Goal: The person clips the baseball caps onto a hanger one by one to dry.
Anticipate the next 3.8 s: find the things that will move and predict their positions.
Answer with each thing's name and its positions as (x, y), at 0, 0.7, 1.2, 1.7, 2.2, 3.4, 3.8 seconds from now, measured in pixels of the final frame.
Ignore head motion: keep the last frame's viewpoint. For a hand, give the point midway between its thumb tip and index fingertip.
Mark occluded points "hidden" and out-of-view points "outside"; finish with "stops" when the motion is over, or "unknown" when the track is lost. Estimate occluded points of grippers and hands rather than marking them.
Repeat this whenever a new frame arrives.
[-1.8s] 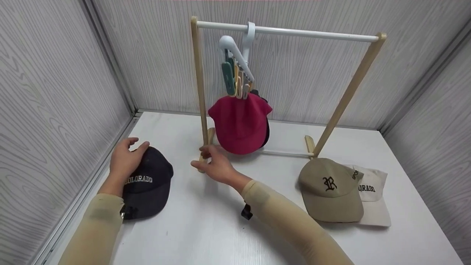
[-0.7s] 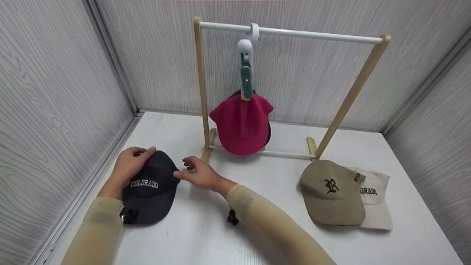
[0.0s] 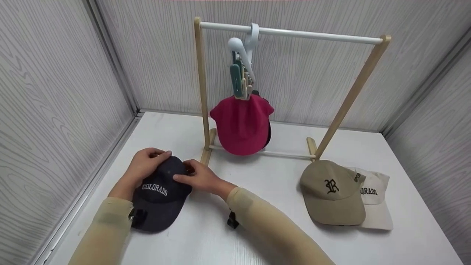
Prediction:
navy Colorado baseball cap: (161, 194) (168, 196) (181, 197) (194, 190) (206, 184) (228, 164) (233, 156)
left hand: (166, 149) (174, 151) (182, 155) (192, 151) (201, 147) (216, 132) (220, 125)
right hand: (175, 167) (181, 173) (194, 170) (205, 162) (217, 157) (233, 139) (238, 133)

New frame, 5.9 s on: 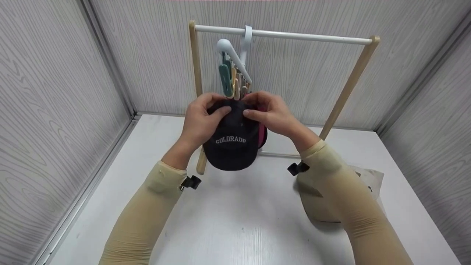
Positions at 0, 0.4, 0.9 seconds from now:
right hand: (240, 104) (233, 90) (231, 83)

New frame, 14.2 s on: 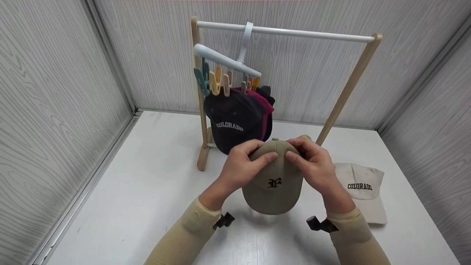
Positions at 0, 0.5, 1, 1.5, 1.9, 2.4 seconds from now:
khaki baseball cap with letter R: (273, 178) (258, 171) (246, 161) (240, 159) (237, 159) (234, 158)
left hand: (270, 150) (254, 140) (240, 131) (231, 129) (228, 128) (221, 128)
right hand: (282, 146) (266, 137) (251, 128) (243, 126) (240, 126) (237, 122)

